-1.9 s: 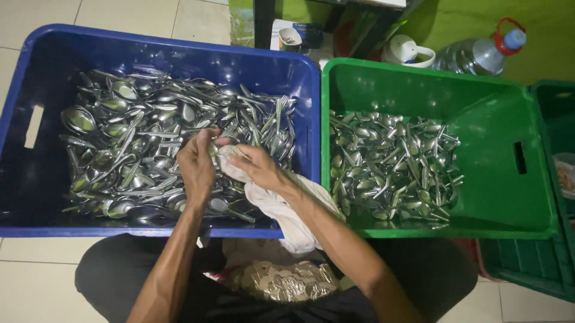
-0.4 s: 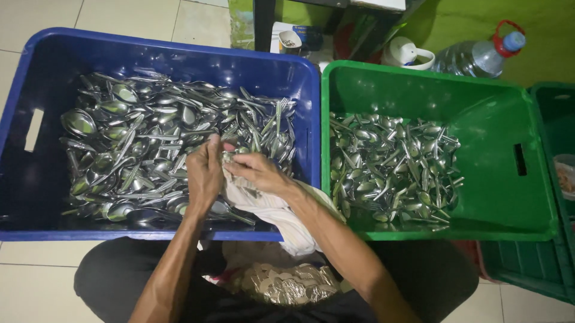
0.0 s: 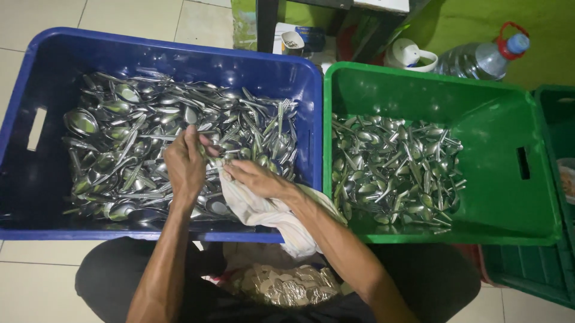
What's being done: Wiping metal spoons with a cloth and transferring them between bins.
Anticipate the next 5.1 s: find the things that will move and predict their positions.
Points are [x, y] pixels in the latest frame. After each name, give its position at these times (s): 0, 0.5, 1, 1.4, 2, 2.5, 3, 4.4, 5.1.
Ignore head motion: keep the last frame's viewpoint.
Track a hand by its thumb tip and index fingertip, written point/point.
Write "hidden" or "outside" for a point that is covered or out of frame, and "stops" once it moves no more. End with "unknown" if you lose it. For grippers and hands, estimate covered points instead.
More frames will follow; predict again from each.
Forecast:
white striped cloth: [274, 211] [272, 209] [288, 201] [288, 208] [284, 202] [282, 206] [294, 214] [277, 216] [288, 216]
metal spoon: [212, 160] [205, 136] [224, 134] [242, 142] [243, 149] [238, 174] [225, 150] [215, 145] [237, 153]
left hand: [192, 126]/[211, 146] [226, 142]/[245, 143] [217, 144]/[231, 147] [234, 154]/[243, 162] [234, 158]/[242, 160] [229, 145]/[225, 139] [208, 140]/[235, 134] [222, 141]/[228, 151] [237, 159]/[247, 166]
right hand: [227, 173]/[226, 173] [231, 163]/[224, 171] [256, 133]/[261, 117] [248, 129]/[254, 129] [253, 127]/[246, 124] [241, 150]/[246, 151] [225, 152]/[222, 147] [231, 157]/[232, 157] [238, 146]/[240, 143]

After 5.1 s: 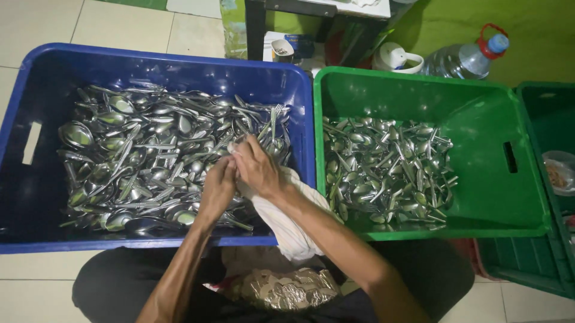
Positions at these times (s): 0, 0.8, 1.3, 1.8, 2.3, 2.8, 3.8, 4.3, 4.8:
white striped cloth: [286, 218] [278, 202] [280, 213] [294, 218] [275, 218] [273, 220] [288, 202] [286, 205] [291, 171]
metal spoon: [234, 158] [241, 152] [236, 179] [224, 155] [224, 156] [211, 163] hidden hidden hidden
left hand: [233, 163]/[244, 170] [230, 163]/[239, 160] [219, 145]/[224, 137] [213, 149]/[228, 143] [208, 145]/[226, 142] [193, 141]/[203, 150] [254, 179]/[263, 195] [272, 160]/[277, 175] [173, 164]/[179, 153]
right hand: [235, 151]/[237, 148] [261, 132]/[259, 128] [232, 159]/[236, 155] [226, 171]/[219, 167] [221, 167]/[225, 158] [225, 172]/[219, 186] [273, 153]/[270, 126] [279, 183]/[273, 176] [285, 93]/[278, 90]

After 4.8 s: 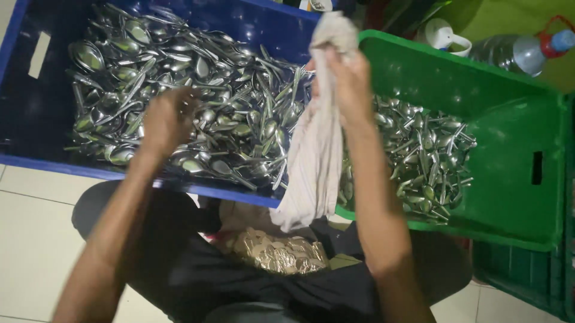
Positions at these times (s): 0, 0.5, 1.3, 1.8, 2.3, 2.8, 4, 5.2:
white striped cloth: [314, 139] [300, 171] [300, 170] [303, 166] [301, 165] [300, 176] [300, 175] [297, 172]
metal spoon: hidden hidden hidden [248, 98] [255, 103] [260, 107] [261, 114] [261, 108]
left hand: [190, 106]/[198, 96] [183, 96]/[174, 99] [204, 140]/[198, 133] [232, 117]/[238, 122] [242, 124]/[252, 132] [250, 127]/[257, 137] [251, 128]/[259, 138] [249, 127]/[252, 140]
right hand: [328, 48]/[321, 44] [280, 97]/[286, 91] [289, 93]/[292, 87] [288, 93]/[303, 80] [291, 88]/[297, 76] [278, 94]/[280, 92] [272, 97]/[279, 91] [282, 89]/[276, 83]

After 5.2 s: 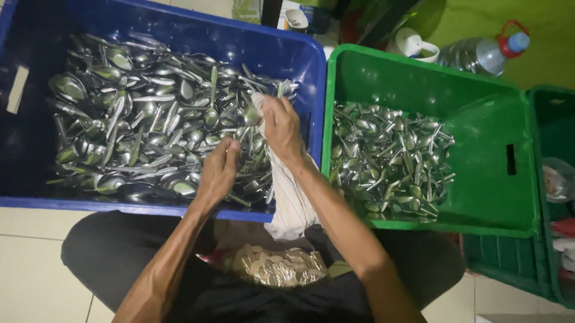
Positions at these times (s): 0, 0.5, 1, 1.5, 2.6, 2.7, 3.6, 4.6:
white striped cloth: [287, 184] [292, 193] [289, 180] [291, 185] [276, 184] [279, 183] [283, 180] [282, 180]
metal spoon: [246, 126] [243, 140] [253, 131] [246, 125] [246, 116] [251, 118] [201, 136] [243, 162]
left hand: [236, 144]/[240, 157] [238, 158]/[237, 155] [240, 151]/[239, 149] [240, 145]/[243, 146] [244, 139]/[241, 155] [252, 145]/[249, 159] [196, 127]/[203, 135] [214, 143]/[215, 152]
right hand: [265, 106]/[259, 101] [251, 126]/[245, 122] [266, 108]/[263, 108] [261, 105]/[260, 89] [252, 130]/[256, 116] [247, 128]/[252, 119] [278, 113]/[274, 108] [260, 123]/[264, 118]

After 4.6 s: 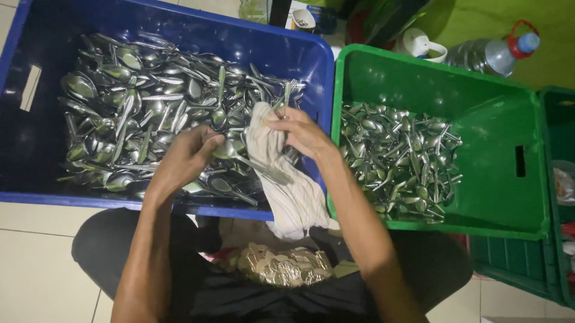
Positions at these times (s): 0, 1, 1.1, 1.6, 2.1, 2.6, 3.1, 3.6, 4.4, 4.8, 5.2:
white striped cloth: [286, 179] [285, 179] [278, 187] [290, 196] [276, 199] [284, 189] [260, 198] [299, 190] [294, 191] [294, 186] [287, 190]
metal spoon: [247, 161] [260, 160] [242, 149] [251, 152] [243, 152] [275, 86] [208, 116] [245, 111] [244, 135] [249, 137] [242, 136]
left hand: [218, 142]/[220, 151] [244, 133]/[243, 137] [243, 136]/[240, 143] [243, 131]/[242, 143] [232, 125]/[232, 130] [264, 156]/[272, 170] [225, 128]/[242, 133] [238, 132]/[252, 136] [244, 141]/[251, 139] [240, 146]/[241, 146] [243, 148]/[243, 146]
right hand: [264, 122]/[268, 117] [283, 163]/[281, 144] [271, 169]/[270, 148] [273, 176]/[268, 156] [256, 200]/[258, 180] [261, 138]/[280, 114] [230, 164]/[231, 147] [281, 119]/[284, 103] [250, 129]/[241, 114] [277, 108]/[276, 104] [249, 120]/[244, 111]

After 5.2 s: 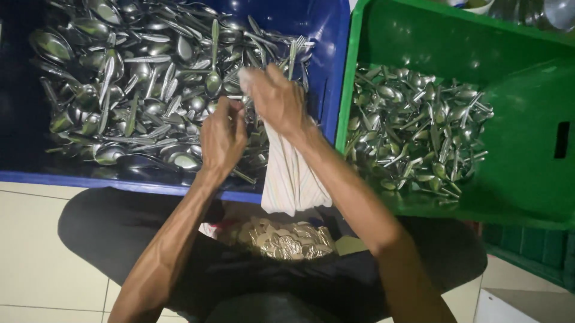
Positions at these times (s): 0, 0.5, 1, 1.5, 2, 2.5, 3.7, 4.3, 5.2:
white striped cloth: [289, 161] [293, 151] [297, 162] [297, 151] [297, 151] [296, 162] [277, 169] [285, 158] [286, 147]
metal spoon: [241, 100] [245, 87] [263, 100] [247, 115] [243, 112] [220, 88] [218, 96] [193, 68] [247, 96]
left hand: [242, 114]/[242, 112] [238, 105]/[242, 105] [243, 72]/[249, 78] [226, 67]/[243, 75] [225, 60]/[242, 71] [209, 67]/[224, 77] [197, 59]/[213, 70] [204, 76]/[218, 79] [244, 102]/[247, 111]
right hand: [248, 82]/[243, 71] [264, 64]/[269, 72] [256, 75]/[258, 78] unknown

